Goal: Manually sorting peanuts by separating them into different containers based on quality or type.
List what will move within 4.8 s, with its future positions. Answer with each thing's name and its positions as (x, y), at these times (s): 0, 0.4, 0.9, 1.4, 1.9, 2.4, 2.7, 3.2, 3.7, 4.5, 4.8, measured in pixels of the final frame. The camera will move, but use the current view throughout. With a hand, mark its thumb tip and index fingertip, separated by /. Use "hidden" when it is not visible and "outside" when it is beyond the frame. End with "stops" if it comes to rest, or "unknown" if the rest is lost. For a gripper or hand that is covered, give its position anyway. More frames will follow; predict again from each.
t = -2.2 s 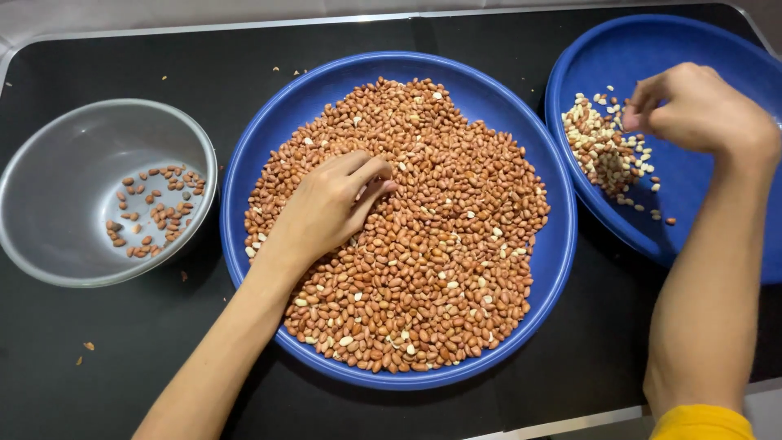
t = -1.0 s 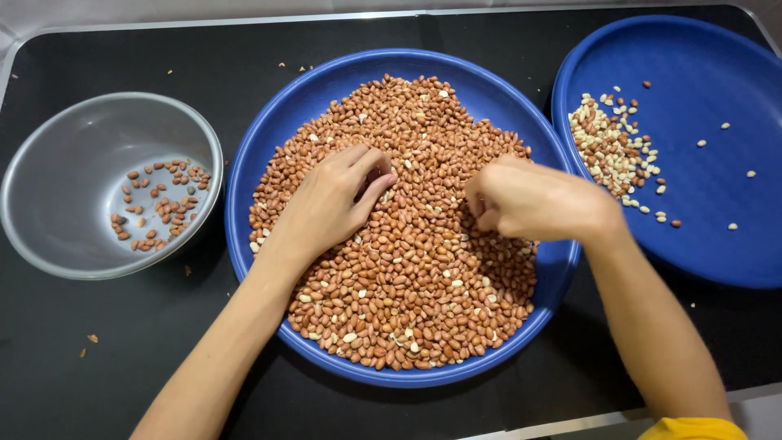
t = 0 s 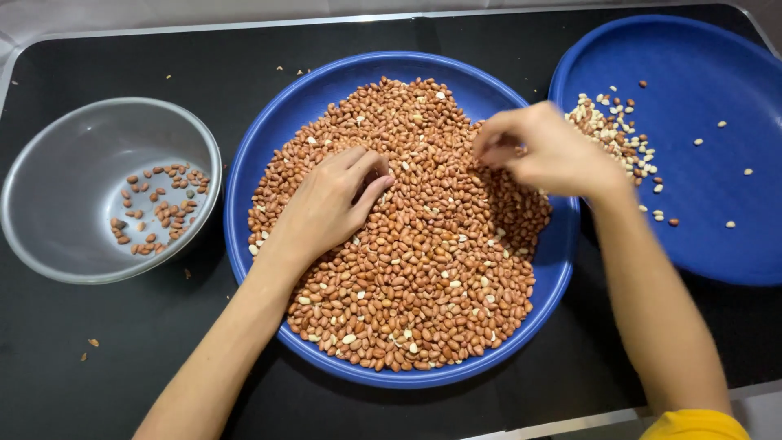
left hand: (390, 181)/(384, 178) (384, 176)/(387, 173) (390, 183)/(400, 177) (391, 184)/(391, 174) (387, 175)/(381, 175) (383, 176)/(383, 170) (381, 177)/(394, 163) (395, 192)/(403, 161) (387, 185)/(396, 163) (382, 180)/(391, 170) (384, 176)/(388, 171)
right hand: (495, 164)/(473, 159) (440, 161)/(439, 152) (443, 153)/(441, 147) (470, 135)/(472, 121) (615, 100)/(613, 83) (460, 196)/(446, 187) (455, 178)/(446, 173) (410, 186)/(409, 186) (425, 245)/(396, 243) (622, 100)/(618, 93) (587, 107)/(583, 103)

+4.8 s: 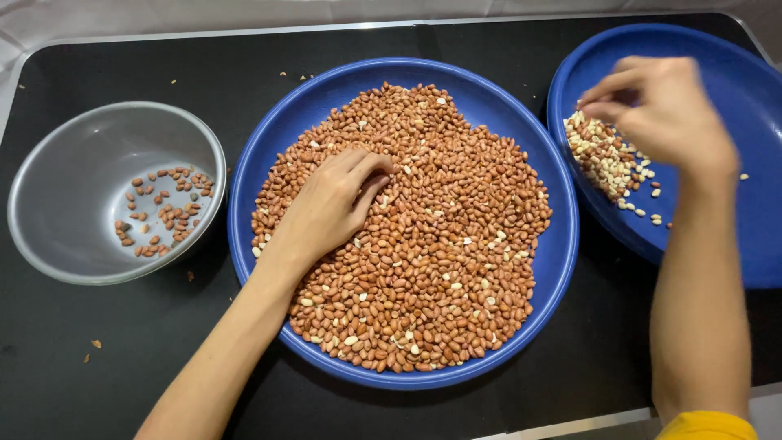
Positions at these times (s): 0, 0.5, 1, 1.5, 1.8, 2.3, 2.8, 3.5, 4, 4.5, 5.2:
left hand: (386, 181)/(390, 175) (387, 179)/(389, 177) (388, 180)/(387, 177) (387, 179)/(388, 177) (385, 177)/(387, 176) (386, 178)/(386, 177) (384, 177)/(386, 177) (377, 175)/(384, 179) (399, 189)/(401, 180) (399, 201)/(419, 195) (126, 166)/(167, 153)
right hand: (584, 113)/(581, 109) (441, 236)/(439, 237) (450, 245)/(436, 254) (452, 236)/(416, 236) (461, 233)/(419, 246) (433, 263)/(396, 263) (440, 238)/(403, 256) (439, 229)/(426, 248) (435, 210)/(412, 199) (416, 197)/(411, 143) (401, 207)/(405, 199)

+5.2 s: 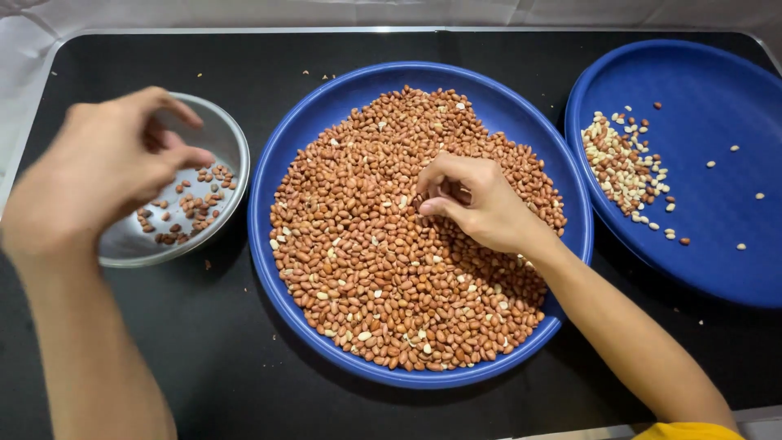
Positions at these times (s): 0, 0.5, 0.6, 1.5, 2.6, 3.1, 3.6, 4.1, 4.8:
left hand: (159, 152)/(197, 142) (360, 256)/(384, 260) (381, 254)/(405, 216) (414, 244)/(423, 219) (402, 231)/(427, 217) (410, 258)/(454, 238) (394, 261)/(444, 217) (439, 273)/(468, 247) (427, 286)/(473, 254)
right hand: (419, 207)/(424, 199) (451, 176)/(430, 188) (442, 170)/(428, 182) (438, 185)/(432, 189) stops

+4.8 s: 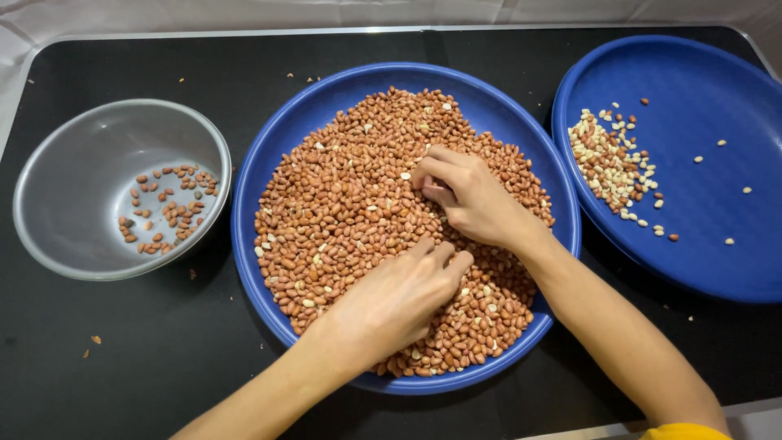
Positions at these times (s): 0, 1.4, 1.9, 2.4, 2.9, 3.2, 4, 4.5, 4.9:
left hand: (415, 291)/(461, 258) (392, 180)/(399, 171) (390, 182)/(394, 172) (401, 190)/(410, 172) (412, 194)/(421, 177) (388, 253)/(416, 232) (394, 194)/(412, 179) (404, 202)/(403, 197) (367, 176)/(396, 171)
right hand: (419, 189)/(419, 192) (458, 141)/(459, 142) (605, 90)/(612, 79) (404, 188)/(405, 180) (418, 175)/(413, 176) (432, 164)/(426, 163) (409, 189)/(404, 190) (413, 189)/(405, 185) (432, 168)/(420, 169)

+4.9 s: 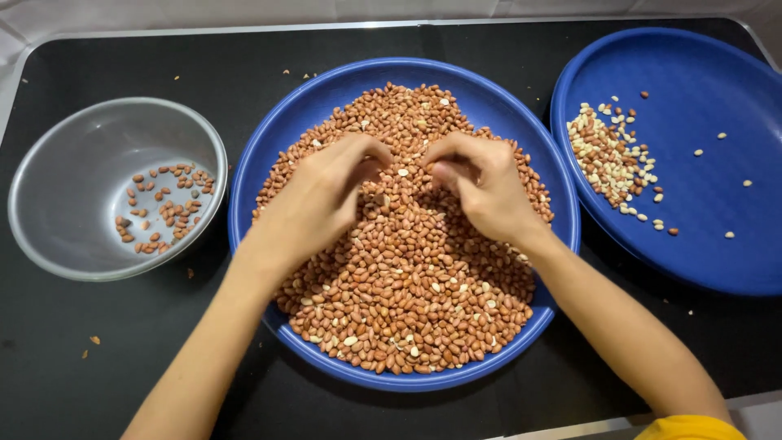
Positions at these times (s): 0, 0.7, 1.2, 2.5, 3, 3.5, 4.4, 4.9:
left hand: (364, 171)/(393, 167) (381, 215)/(378, 214) (388, 195)/(382, 204) (360, 215)/(390, 191) (371, 210)/(394, 198) (378, 194)/(408, 168) (399, 196)/(399, 202) (395, 198)/(401, 204)
right hand: (429, 164)/(418, 165) (633, 98)/(625, 97) (466, 194)/(450, 188) (426, 183)/(416, 185) (421, 192)/(409, 191) (488, 143)/(480, 141) (470, 181)/(466, 166) (560, 155)/(513, 126)

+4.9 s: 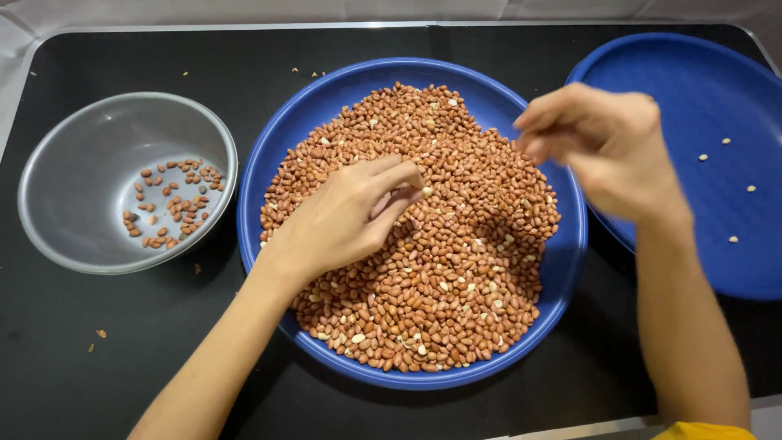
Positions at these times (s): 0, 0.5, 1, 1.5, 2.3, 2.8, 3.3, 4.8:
pale skinless peanut: (426, 191) (423, 187) (420, 185) (419, 186) (419, 190) (395, 163) (394, 160) (397, 166)
left hand: (406, 196)/(412, 202) (402, 195)/(409, 199) (402, 193)/(406, 194) (399, 193)/(404, 198) (406, 195)/(406, 200) (391, 170)/(391, 177) (387, 166)/(391, 169) (392, 171)/(394, 174)
right hand: (571, 157)/(525, 127) (605, 117)/(613, 108) (563, 180)/(557, 196) (515, 213)/(521, 202) (506, 208)/(513, 207) (624, 134)/(634, 134) (516, 209)/(492, 208) (530, 200)/(523, 199)

